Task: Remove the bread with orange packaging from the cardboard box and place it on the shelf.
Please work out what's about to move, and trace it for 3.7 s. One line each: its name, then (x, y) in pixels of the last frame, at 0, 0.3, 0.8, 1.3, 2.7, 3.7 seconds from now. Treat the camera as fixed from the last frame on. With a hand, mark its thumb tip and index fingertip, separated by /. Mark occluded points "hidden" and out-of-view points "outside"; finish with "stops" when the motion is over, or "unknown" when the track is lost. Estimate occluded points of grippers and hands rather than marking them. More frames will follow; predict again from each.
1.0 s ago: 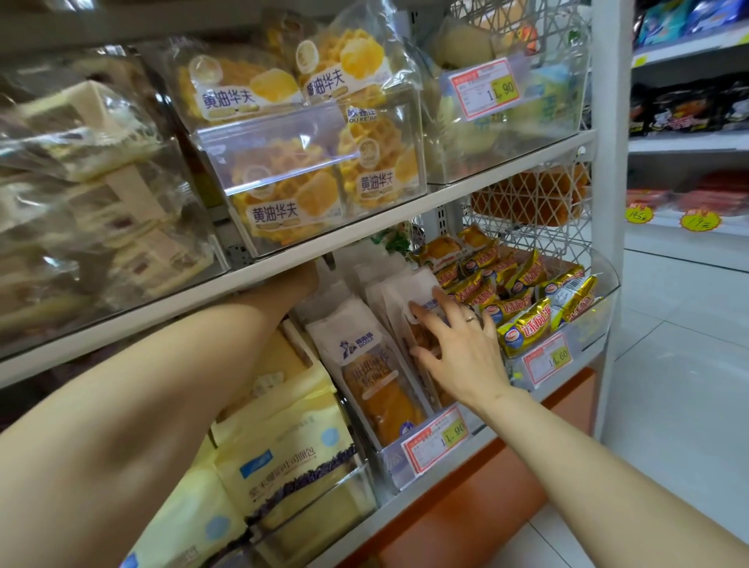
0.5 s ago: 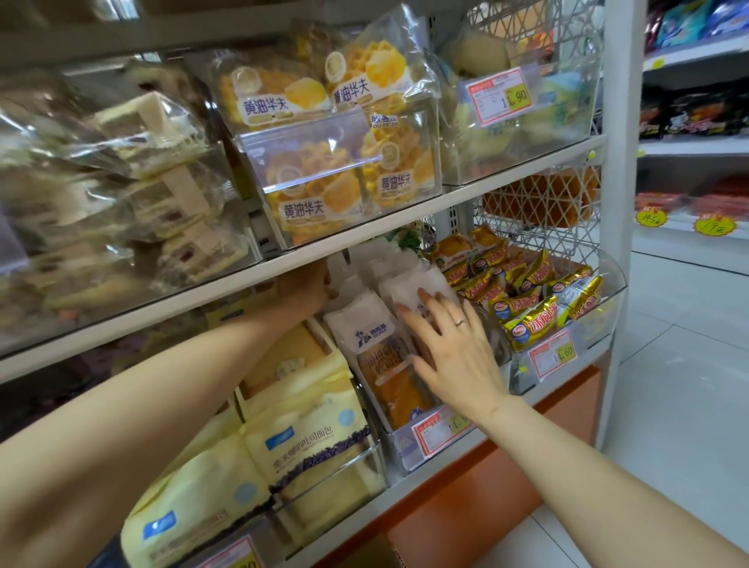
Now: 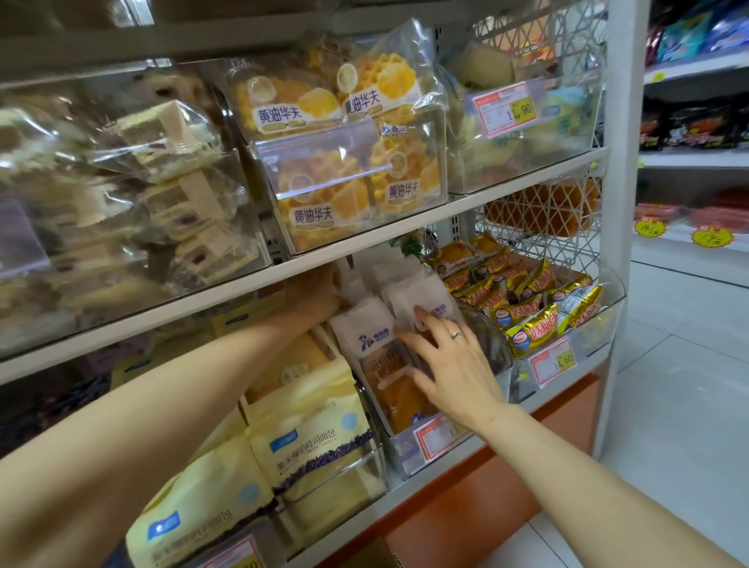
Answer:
left hand: (351, 297)/(336, 285) (355, 298)/(348, 292) (342, 285)/(338, 283) (355, 308)/(348, 303) (346, 357)/(317, 313) (347, 395)/(325, 338)
right hand: (409, 371)/(400, 333) (408, 370)/(398, 334) (401, 390)/(383, 347) (397, 371)/(384, 332) (389, 395)/(364, 342) (382, 371)/(376, 328)

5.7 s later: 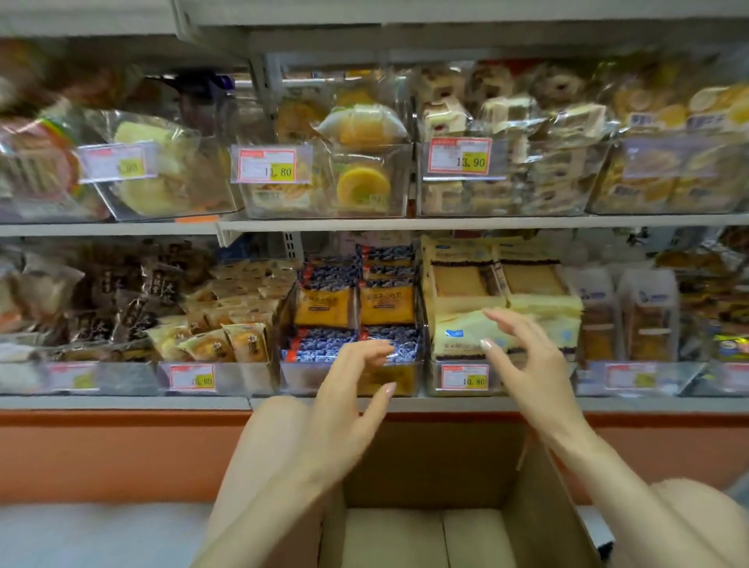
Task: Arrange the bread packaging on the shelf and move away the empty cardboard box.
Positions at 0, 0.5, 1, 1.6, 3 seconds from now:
open cardboard box: (439, 504) (439, 504) (439, 504) (470, 565) hidden

